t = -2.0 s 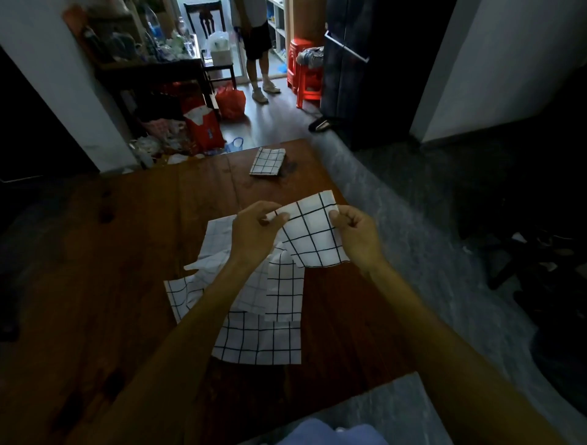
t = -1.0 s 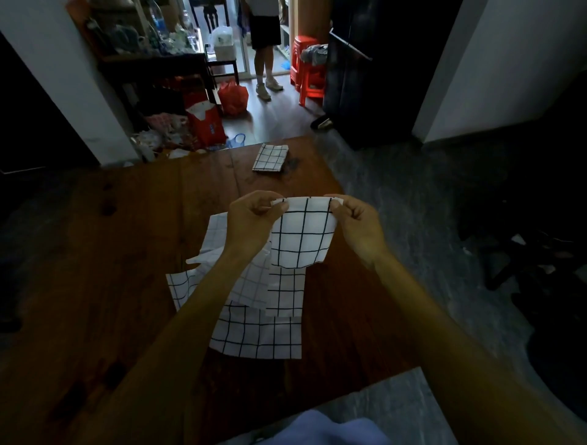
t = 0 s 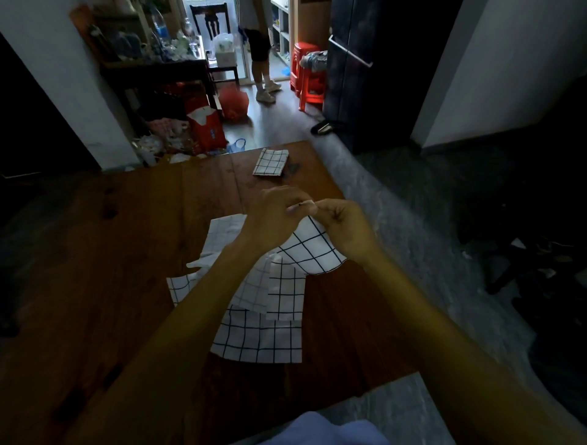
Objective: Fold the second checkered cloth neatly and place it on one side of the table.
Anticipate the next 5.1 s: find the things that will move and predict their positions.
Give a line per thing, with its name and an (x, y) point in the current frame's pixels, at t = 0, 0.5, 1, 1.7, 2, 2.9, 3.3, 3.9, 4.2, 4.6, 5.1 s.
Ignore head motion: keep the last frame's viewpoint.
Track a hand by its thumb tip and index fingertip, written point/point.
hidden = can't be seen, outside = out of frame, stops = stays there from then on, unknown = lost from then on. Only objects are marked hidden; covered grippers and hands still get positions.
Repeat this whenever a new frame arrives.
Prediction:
white checkered cloth: (311, 244) (299, 231) (297, 228) (297, 261) (324, 287) (554, 305) (540, 248) (444, 146) (407, 119) (369, 89) (304, 85)
left hand: (318, 203)/(313, 207) (283, 184)/(285, 189) (293, 192)/(296, 201) (260, 251)/(261, 248) (286, 270)/(291, 263) outside (573, 230)/(574, 219) (452, 125)/(447, 119) (418, 99)/(413, 96) (381, 65)/(374, 63) (306, 64)/(301, 61)
right hand: (309, 207)/(301, 211) (324, 223)/(327, 236) (326, 231)/(327, 221) (305, 255)/(298, 255) (332, 279)/(327, 270) outside outside (480, 122)/(476, 114) (439, 93)/(435, 85) (394, 60)/(390, 52) (320, 59)/(314, 53)

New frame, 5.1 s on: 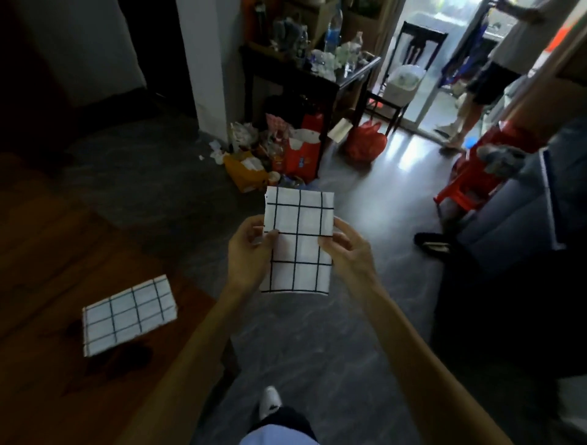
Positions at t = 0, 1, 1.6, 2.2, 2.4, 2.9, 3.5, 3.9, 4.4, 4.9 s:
white checkered cloth: (297, 240) (139, 172) (91, 251) (94, 271) stops
left hand: (274, 229)/(271, 216) (131, 175)/(123, 170) (85, 258)/(74, 265) (65, 275)/(55, 293) (58, 256)/(53, 279) (244, 180)/(255, 243) (554, 341)/outside unknown
right hand: (319, 240)/(321, 218) (134, 144)/(119, 140) (64, 233)/(44, 237) (37, 252)/(18, 262) (11, 242)/outside (167, 190)/(144, 232) (412, 367)/outside unknown

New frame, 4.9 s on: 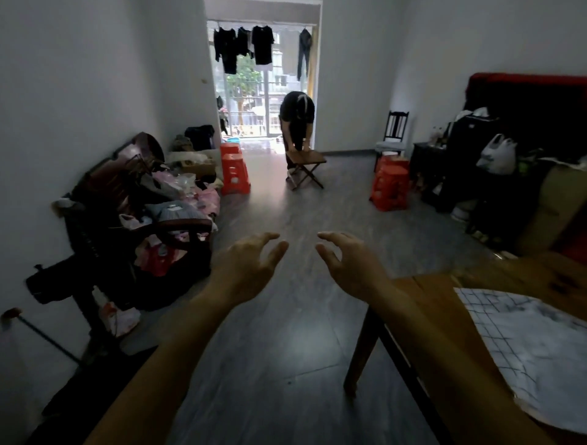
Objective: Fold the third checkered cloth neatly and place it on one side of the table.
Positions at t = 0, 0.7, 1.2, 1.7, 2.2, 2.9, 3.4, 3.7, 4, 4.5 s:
white checkered cloth: (509, 310) (509, 310) (509, 310) (509, 310) (509, 310) (509, 310) (509, 310) (529, 314) (534, 307) (548, 271)
left hand: (288, 239)/(278, 233) (333, 188)/(332, 182) (350, 178)/(352, 179) (397, 177)/(401, 182) (472, 200)/(478, 208) (536, 262)/(549, 272) (562, 299)/(581, 308) (567, 316)/(572, 321) (581, 313)/(579, 316) outside
right hand: (316, 243)/(319, 230) (363, 201)/(368, 199) (377, 189)/(384, 190) (410, 190)/(418, 194) (480, 218)/(490, 224) (514, 269)/(526, 278) (521, 281)/(530, 292) (534, 291)/(543, 302) (561, 294)/(574, 304) outside

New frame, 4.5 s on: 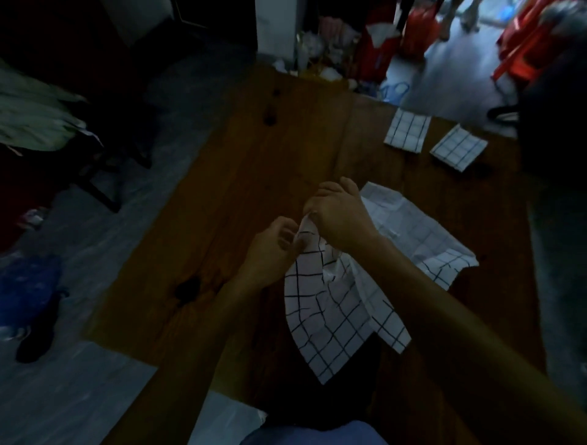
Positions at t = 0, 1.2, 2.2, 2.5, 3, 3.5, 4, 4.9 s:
white checkered cloth: (326, 298) (376, 268) (336, 413) (324, 396) (328, 366) (351, 239) (395, 289) (340, 376)
left hand: (306, 236)/(301, 228) (377, 252)/(381, 230) (261, 440)/(268, 430) (253, 435)/(255, 427) (229, 321)/(232, 311) (209, 105)/(219, 92) (210, 203)/(211, 200) (236, 390)/(236, 384)
right hand: (314, 210)/(303, 210) (401, 254)/(400, 237) (395, 420)/(391, 405) (390, 414)/(385, 403) (415, 313)/(413, 301) (526, 77)/(498, 105) (522, 208)/(512, 201) (411, 397)/(414, 387)

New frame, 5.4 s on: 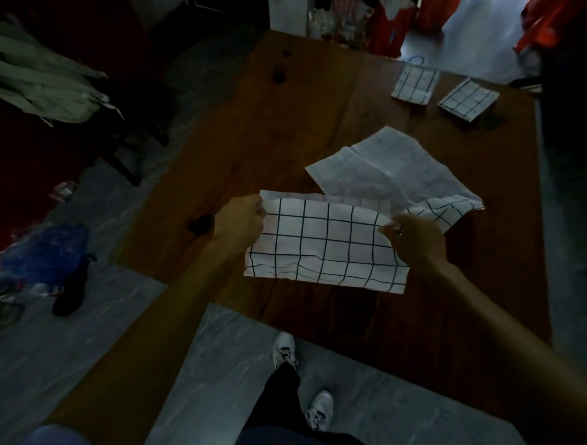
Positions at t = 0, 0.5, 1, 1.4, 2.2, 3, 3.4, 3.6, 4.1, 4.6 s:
white checkered cloth: (326, 245) (322, 235) stops
left hand: (260, 208)/(262, 207) (277, 196)/(271, 177) (300, 259)/(291, 234) (314, 257)/(309, 232) (312, 251)/(308, 227) (302, 253)/(296, 229) (288, 254)/(278, 226) (301, 263)/(296, 234) (306, 278)/(302, 278) (310, 277)/(307, 267)
right hand: (383, 225)/(389, 228) (356, 210)/(368, 195) (324, 265)/(332, 243) (321, 266)/(328, 241) (314, 257)/(318, 233) (310, 257)/(315, 235) (359, 261)/(374, 240) (327, 273)/(334, 252) (324, 285)/(325, 282) (324, 272)/(325, 271)

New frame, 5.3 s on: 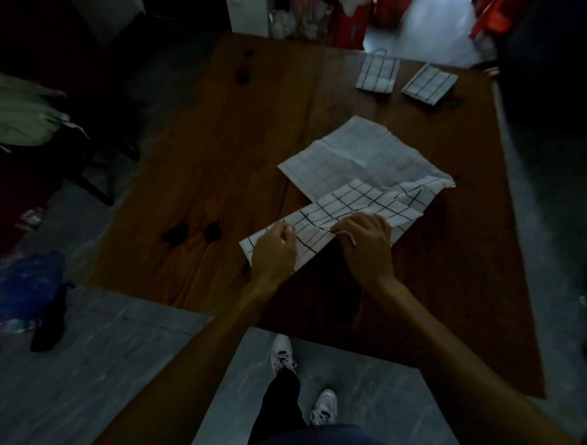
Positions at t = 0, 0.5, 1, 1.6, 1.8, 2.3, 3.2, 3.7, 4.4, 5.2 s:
white checkered cloth: (321, 222) (358, 273) (388, 262) (403, 263) (403, 241) (411, 221) (400, 227) (407, 278) (404, 295) (479, 244)
left hand: (291, 225)/(297, 229) (325, 226)/(318, 227) (323, 217)/(320, 204) (413, 208)/(415, 204) (394, 203)/(392, 205) (397, 191)/(386, 170) (365, 174)/(376, 172) (348, 218)/(366, 206) (383, 244)/(392, 247) (374, 252)/(351, 213)
right hand: (339, 229)/(334, 227) (410, 230)/(404, 223) (447, 226)/(427, 221) (435, 197)/(426, 196) (450, 171)/(443, 176) (443, 151)/(432, 157) (449, 206)/(458, 194) (467, 226)/(498, 190) (411, 223)/(398, 216) (539, 152)/(524, 167)

